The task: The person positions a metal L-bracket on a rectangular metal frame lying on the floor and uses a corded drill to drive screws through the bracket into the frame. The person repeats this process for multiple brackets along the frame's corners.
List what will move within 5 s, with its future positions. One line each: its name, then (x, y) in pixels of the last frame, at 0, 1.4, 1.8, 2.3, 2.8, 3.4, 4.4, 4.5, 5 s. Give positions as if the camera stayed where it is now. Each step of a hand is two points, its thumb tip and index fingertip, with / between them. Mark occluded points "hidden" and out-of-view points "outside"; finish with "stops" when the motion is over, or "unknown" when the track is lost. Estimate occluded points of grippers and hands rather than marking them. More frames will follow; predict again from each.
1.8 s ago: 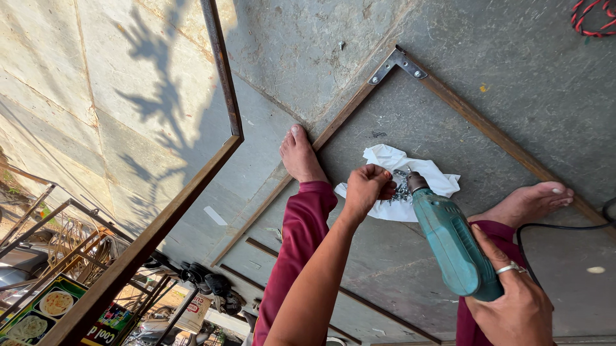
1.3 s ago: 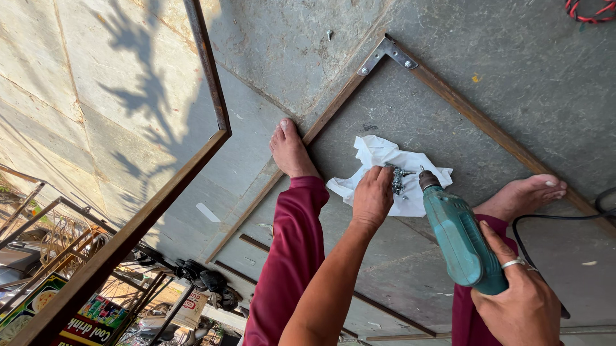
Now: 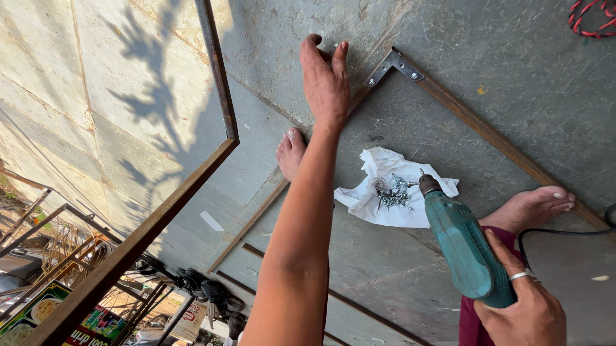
teal corded drill: (464, 245) (452, 241) (463, 236) (475, 239) (444, 243) (432, 160) (405, 140) (404, 138) (402, 135)
small silver screw: (336, 45) (384, 143) (392, 137) (396, 142) (397, 143) (416, 71) (402, 60) stops
left hand: (342, 45)/(319, 40) (372, 134)/(387, 146) (382, 126)/(394, 134) (383, 129)/(394, 137) (386, 128)/(394, 137) (407, 68)/(416, 71) (422, 89)/(410, 119) (419, 90)/(406, 117) (411, 84)/(407, 116)
right hand: (474, 292)/(492, 233) (461, 296)/(469, 246) (453, 306)/(458, 287) (462, 297)/(462, 287) (455, 287)/(476, 227) (446, 199)/(456, 140) (424, 189)/(433, 108) (425, 188)/(434, 107) (430, 182)/(429, 106)

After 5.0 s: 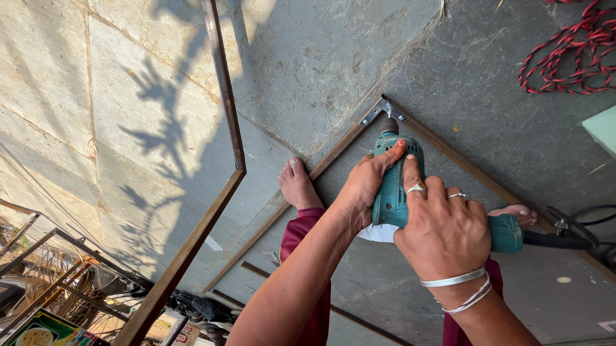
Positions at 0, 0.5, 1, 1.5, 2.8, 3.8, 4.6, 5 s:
teal corded drill: (395, 180) (397, 178) (438, 244) (432, 280) (441, 263) (402, 199) (395, 192) (391, 188)
small silver screw: hidden hidden hidden hidden (385, 169) (382, 112) stops
left hand: (400, 142)/(397, 160) (399, 134)/(408, 155) (384, 207)/(383, 213) (391, 203)/(379, 203) (375, 173)/(379, 174) (373, 119)/(380, 120) (374, 119)/(376, 120) (380, 138)/(394, 160)
right hand: (418, 218)/(414, 163) (418, 209)/(409, 156) (453, 296)/(464, 237) (449, 322)/(452, 263) (446, 307)/(468, 258) (416, 233)/(420, 187) (410, 230)/(415, 182) (411, 229)/(409, 172)

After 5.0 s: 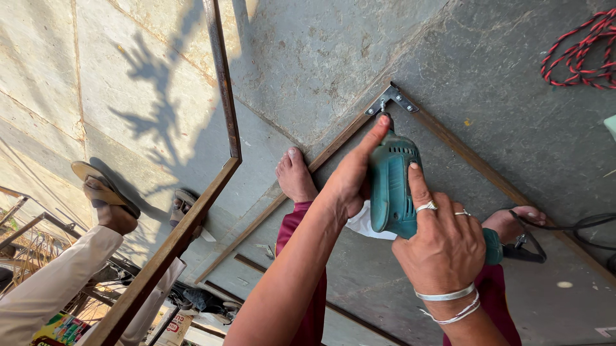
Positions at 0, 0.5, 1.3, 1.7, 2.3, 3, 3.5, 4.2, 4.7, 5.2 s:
teal corded drill: (395, 183) (393, 174) (387, 167) (414, 194) (426, 324) (495, 332) (521, 338) outside outside outside
white plastic bag of screws: (366, 223) (366, 223) (366, 223) (366, 223) (418, 223) (457, 223) (474, 230) (440, 278) (433, 330) outside
left hand: (385, 127)/(398, 153) (403, 130)/(396, 146) (393, 121)/(402, 136) (408, 151)/(416, 161) (403, 213)/(369, 185) (437, 201)/(383, 192) (462, 210)/(440, 191) (412, 268)/(425, 255) (422, 338)/(437, 332) outside
right hand: (414, 229)/(416, 165) (411, 215)/(414, 150) (411, 198)/(403, 140) (444, 240)/(441, 175) outside/(435, 304) outside/(505, 314) outside/(524, 319) outside outside outside

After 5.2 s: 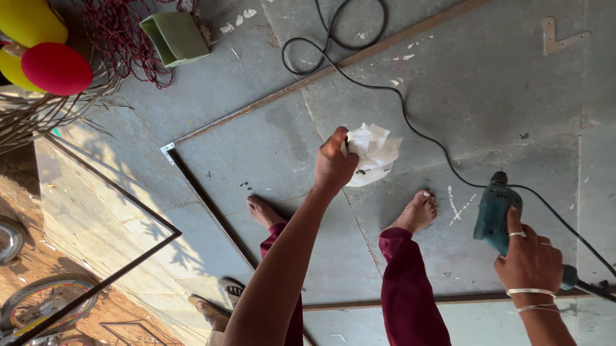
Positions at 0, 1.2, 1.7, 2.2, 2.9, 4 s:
teal corded drill: (499, 217) hidden hidden hidden hidden (506, 181)
white plastic bag of screws: (369, 155) (547, 72) stops
few small silver screws: (244, 185) (244, 185) (244, 185) (254, 186) (263, 184) hidden
left hand: (350, 154)/(348, 139) (301, 144)/(287, 130) (244, 179)/(233, 182) (245, 179)/(240, 176) (257, 168)/(258, 181) (527, 89)/(536, 81)

